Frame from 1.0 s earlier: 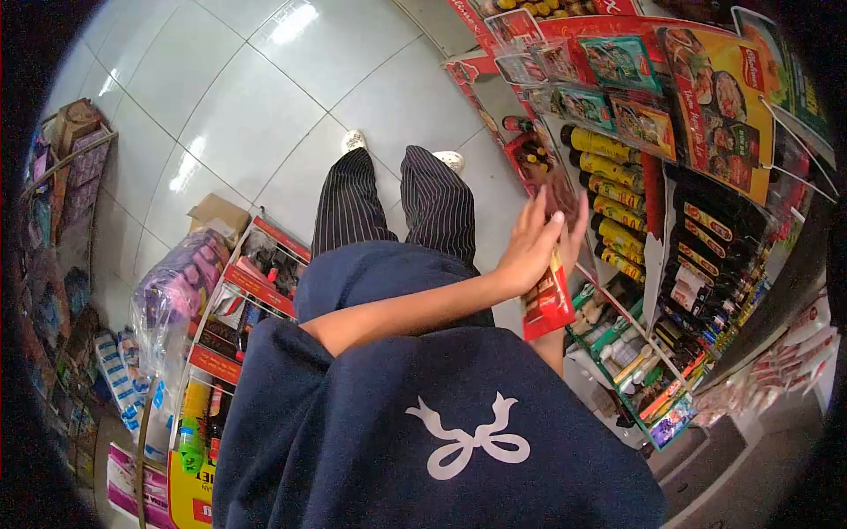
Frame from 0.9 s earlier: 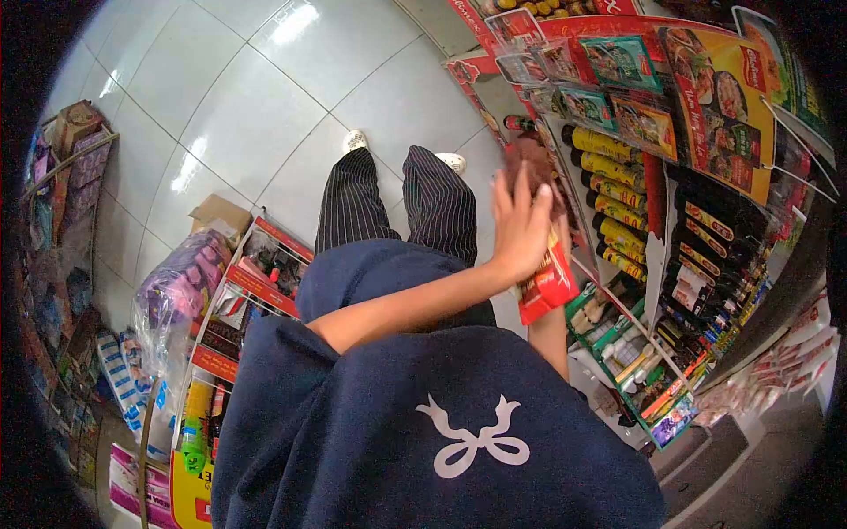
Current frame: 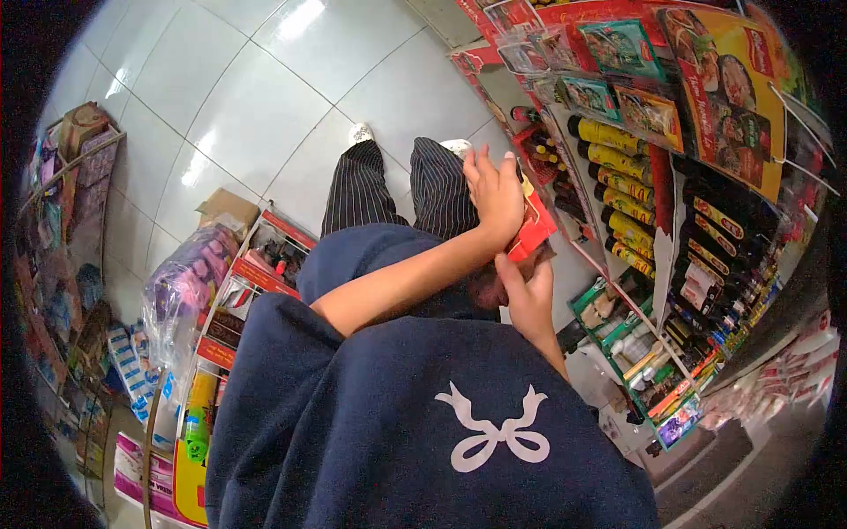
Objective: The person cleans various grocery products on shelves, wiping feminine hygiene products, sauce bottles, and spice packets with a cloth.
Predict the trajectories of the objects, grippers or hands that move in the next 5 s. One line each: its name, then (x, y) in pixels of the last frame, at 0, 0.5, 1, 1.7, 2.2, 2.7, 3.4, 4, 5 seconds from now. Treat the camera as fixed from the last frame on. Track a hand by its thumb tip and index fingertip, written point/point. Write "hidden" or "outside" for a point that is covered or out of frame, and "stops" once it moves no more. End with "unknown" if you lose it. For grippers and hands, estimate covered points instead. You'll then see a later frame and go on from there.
red spice packet: (528, 222) (536, 213) (557, 214) (565, 231) (556, 107) (554, 57) hidden hidden hidden
brown cloth: (492, 284) (530, 266) (574, 236) (584, 261) (577, 133) (508, 142) (419, 160) (355, 184) (358, 166)
green Xa Xiu spice packet: hidden hidden hidden hidden hidden hidden hidden (550, 100) (538, 118)
left hand: (506, 158)/(483, 149) (512, 160)/(500, 153) (548, 227)/(536, 217) (553, 230)/(548, 223) (413, 156)/(411, 148) (356, 200)/(354, 196) (431, 156)/(418, 141) (356, 174)/(354, 175) (363, 163)/(345, 155)
right hand: (509, 252)/(516, 222) (539, 226)/(539, 214) (585, 206)/(583, 207) (585, 226)/(572, 213) (567, 119)/(582, 120) (551, 70)/(566, 82) (436, 147)/(431, 151) (557, 110)/(561, 100) (547, 122)/(549, 129)

